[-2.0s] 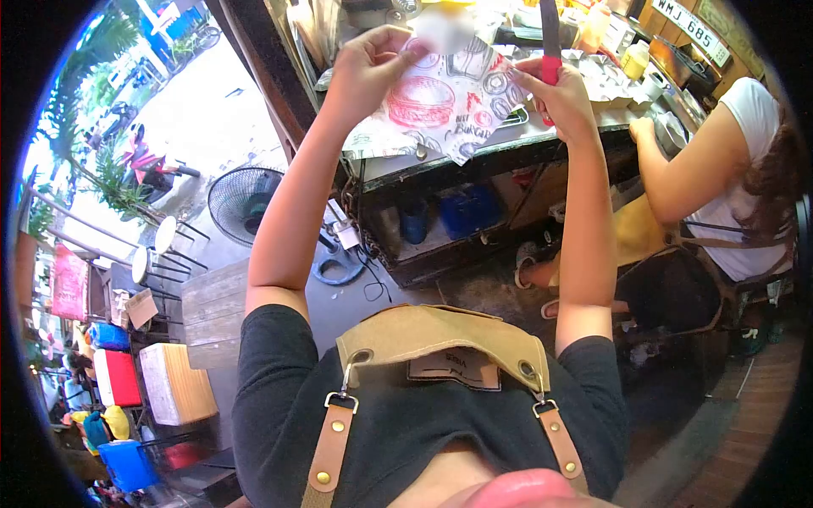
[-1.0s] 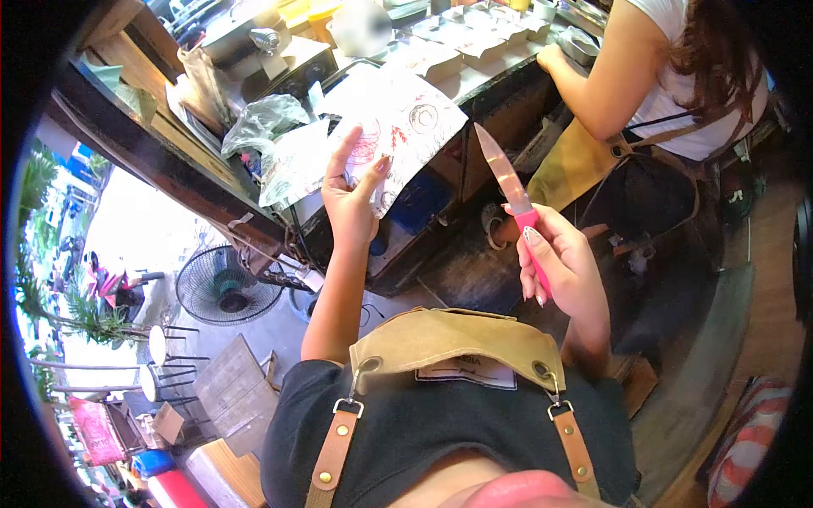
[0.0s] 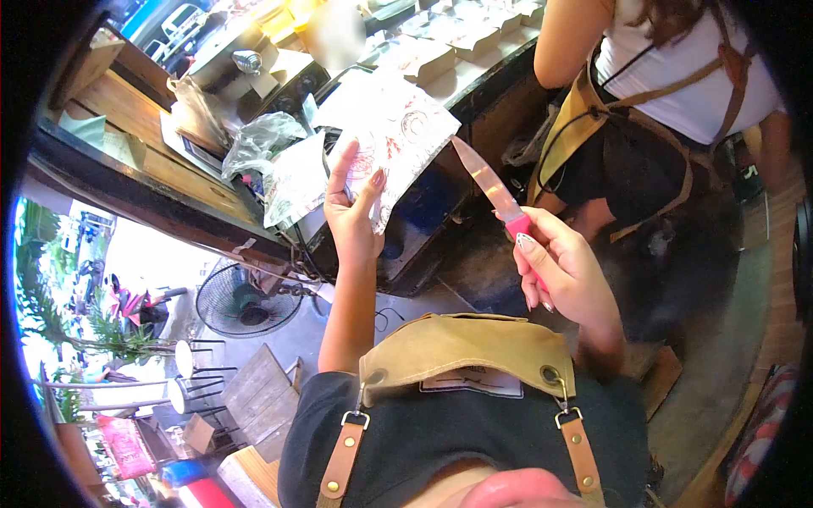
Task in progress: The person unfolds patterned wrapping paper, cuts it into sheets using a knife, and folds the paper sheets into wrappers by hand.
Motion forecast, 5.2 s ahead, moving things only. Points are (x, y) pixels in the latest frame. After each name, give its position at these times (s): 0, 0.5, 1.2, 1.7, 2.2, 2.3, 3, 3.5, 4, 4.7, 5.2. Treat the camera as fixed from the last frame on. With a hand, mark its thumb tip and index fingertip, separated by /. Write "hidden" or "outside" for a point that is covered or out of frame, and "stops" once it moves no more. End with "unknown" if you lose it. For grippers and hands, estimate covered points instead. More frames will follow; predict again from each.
knife with pink-red handle: (512, 216) (510, 210) (552, 195) (556, 175) (529, 157) (524, 154) (490, 135) (484, 128) (488, 133) (501, 130) (490, 117)
patterned wrapping paper: (394, 142) (400, 151) (431, 141) (465, 116) (472, 89) (459, 88) (439, 62) (434, 55) (440, 49) (457, 63) (427, 64)
left hand: (383, 175)/(356, 144) (392, 178)/(371, 148) (437, 199)/(396, 156) (466, 170)/(450, 124) (494, 220)/(489, 179) (483, 187)/(482, 137) (470, 97)/(465, 79) (461, 93)/(451, 71) (463, 88)/(453, 67) (481, 118)/(473, 87) (460, 111)/(451, 85)
right hand: (522, 241)/(505, 225) (524, 235)/(504, 225) (545, 208)/(534, 193) (558, 151)/(541, 163) (509, 124)/(503, 138) (504, 122)/(498, 142) (481, 139)/(475, 142) (476, 142)/(472, 144) (481, 151)/(479, 153) (492, 140)/(491, 150) (484, 138)/(500, 126)

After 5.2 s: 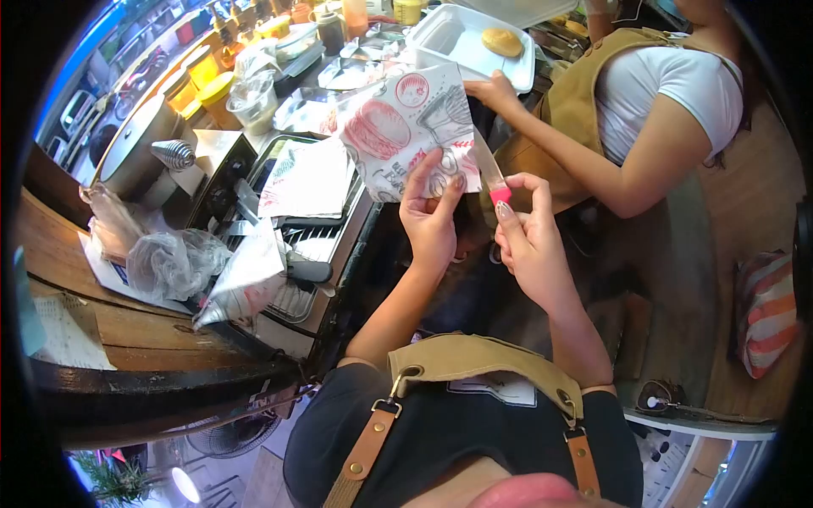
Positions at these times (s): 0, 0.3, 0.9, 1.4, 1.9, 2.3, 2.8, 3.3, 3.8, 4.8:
knife with pink-red handle: (497, 185) (505, 162) (532, 144) (512, 176) (332, 132) (314, 96) (526, 80) hidden hidden hidden
patterned wrapping paper: (409, 132) (441, 150) (473, 183) (431, 247) (325, 315) (365, 340) (426, 294) (405, 271) (406, 259) (303, 256)
patterned paper sheet: (306, 178) (306, 178) (306, 178) (306, 178) (306, 178) (306, 178) (306, 178) (306, 178) (306, 178) (275, 170)
left hand: (459, 181)/(436, 152) (482, 206)/(462, 173) (499, 243)/(484, 210) (476, 297)/(440, 244) (339, 333)/(328, 305) (363, 371)/(367, 352) (416, 315)/(425, 302) (401, 283)/(411, 279) (400, 274)/(409, 269) (284, 266)/(265, 242)
right hand: (500, 209)/(505, 191) (504, 183)/(499, 155) (528, 154)/(523, 124) (487, 222)/(499, 193) (341, 146)/(337, 130) (326, 113)/(324, 94) (510, 86)/(530, 81) (520, 81)/(536, 78) (537, 67)/(545, 65) (273, 122)/(271, 112)

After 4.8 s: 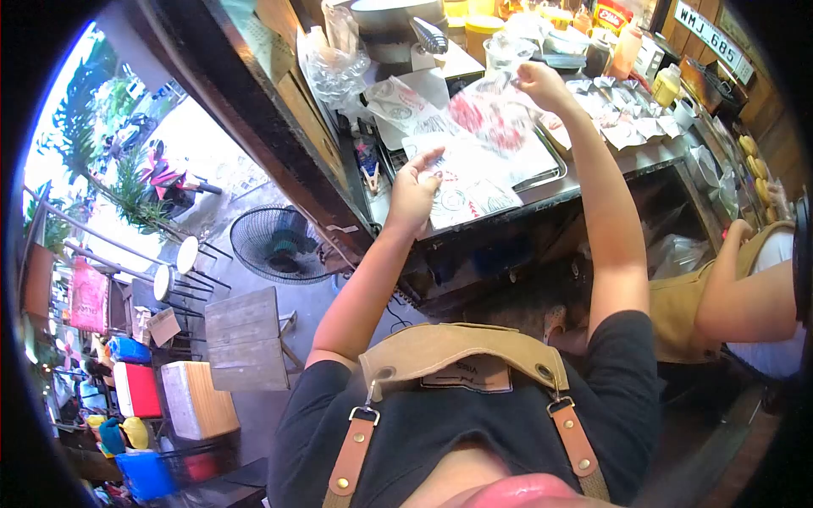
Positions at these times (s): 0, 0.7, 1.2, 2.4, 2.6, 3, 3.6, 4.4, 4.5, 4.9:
patterned wrapping paper: (464, 184) (483, 163) (482, 163) (462, 182) (458, 181) (458, 183) (455, 191) stops
patterned paper sheet: (404, 104) (404, 104) (404, 104) (404, 104) (404, 104) (404, 104) (386, 135) hidden hidden hidden
patterned paper sheet: (493, 114) (500, 135) hidden hidden hidden hidden hidden hidden hidden hidden
left hand: (445, 177)/(447, 151) (445, 138)/(465, 141) (439, 150)/(445, 147) (429, 169)/(427, 148) (426, 167)/(422, 155) (421, 176)/(417, 149) (435, 180)/(442, 163) (417, 155)/(436, 159) (411, 151)/(435, 156) (435, 200)/(430, 184)
right hand: (517, 82)/(520, 75) (508, 116)/(488, 101) (517, 145)/(510, 135) (482, 141)/(469, 129) (477, 144)/(464, 129) (470, 149)/(464, 131) (417, 117)/(418, 112) (495, 202)/(504, 208) (493, 204)/(499, 208) (508, 164)/(498, 143)

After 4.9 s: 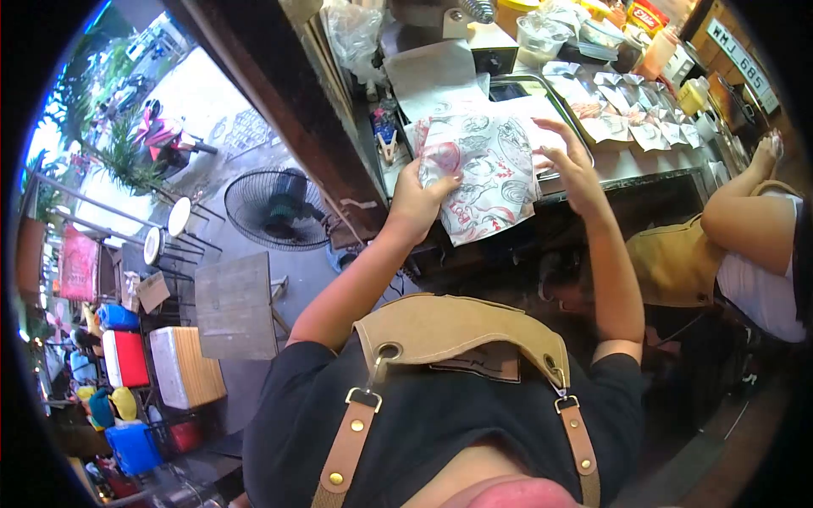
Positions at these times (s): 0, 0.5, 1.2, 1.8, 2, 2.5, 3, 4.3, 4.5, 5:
patterned wrapping paper: (480, 175) (480, 162) (522, 161) (544, 115) (557, 95) (562, 100) (560, 105) (469, 162) (451, 160) (465, 135)
left hand: (463, 178)/(457, 160) (457, 166)/(462, 155) (492, 164)/(494, 125) (528, 115)/(542, 92) (513, 113)/(542, 102) (525, 118)/(548, 112) (530, 122)/(547, 113) (451, 185)/(445, 149) (443, 181)/(430, 148) (449, 164)/(442, 143)
right hand: (545, 150)/(536, 127) (542, 148)/(545, 109) (569, 172)/(554, 151) (568, 110)/(563, 95) (579, 107)/(579, 86) (573, 111)/(578, 92) (587, 120)/(625, 79) (461, 75)/(476, 73) (464, 71)/(473, 65) (466, 188)/(467, 163)

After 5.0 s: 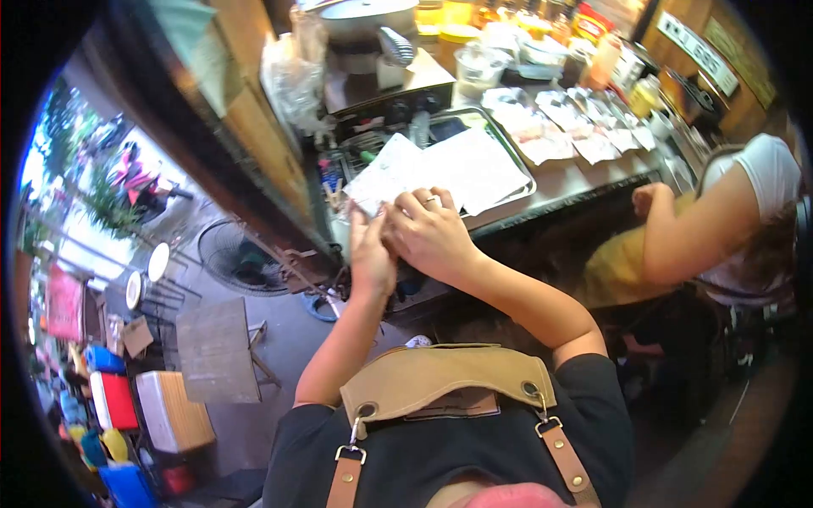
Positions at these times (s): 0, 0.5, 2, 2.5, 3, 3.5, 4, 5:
patterned wrapping paper: (391, 180) (400, 217) (388, 204) (446, 147) (469, 144) (469, 169) (477, 172) (468, 126)
stack of patterned paper sheets: (478, 170) (472, 168) (420, 199) hidden hidden hidden hidden hidden
left hand: (379, 210)/(374, 189) (360, 206)/(359, 192) (360, 194)/(346, 189) (414, 129)/(409, 113) (464, 120)/(467, 92) (451, 160)/(456, 115) (459, 158)/(463, 119) (442, 127)/(445, 103)
right hand: (395, 231)/(395, 207) (516, 196)/(495, 176) (413, 172)/(416, 139) (478, 131)/(472, 114) (516, 139)/(513, 108) (502, 150)/(490, 144) (503, 147)/(498, 130) (509, 125)/(507, 109)

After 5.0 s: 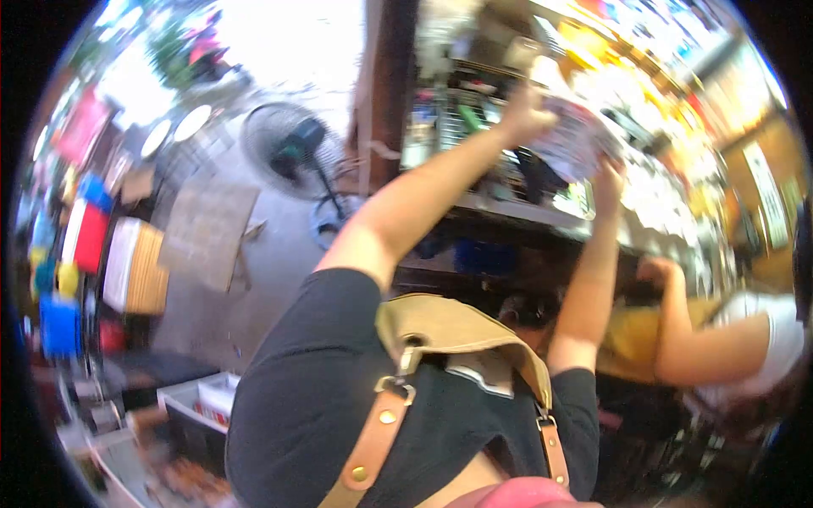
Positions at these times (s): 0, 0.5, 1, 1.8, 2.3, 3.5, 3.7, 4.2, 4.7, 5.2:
patterned wrapping paper: (569, 135) (581, 143) (577, 147) (586, 135) (587, 145) outside outside outside hidden hidden
left hand: (552, 122)/(563, 105) (563, 112)/(579, 95) (563, 129)/(573, 105) (562, 132)/(558, 101) (561, 130)/(568, 106) (335, 142)/(317, 127) (238, 135)/(218, 132) (206, 121)/(195, 115) (225, 110)/(216, 102) (240, 116)/(240, 102)
right hand: (600, 153)/(603, 140) (604, 144)/(622, 126) (605, 148)/(610, 128) (599, 159)/(610, 149) (593, 159)/(601, 148) outside outside outside outside outside

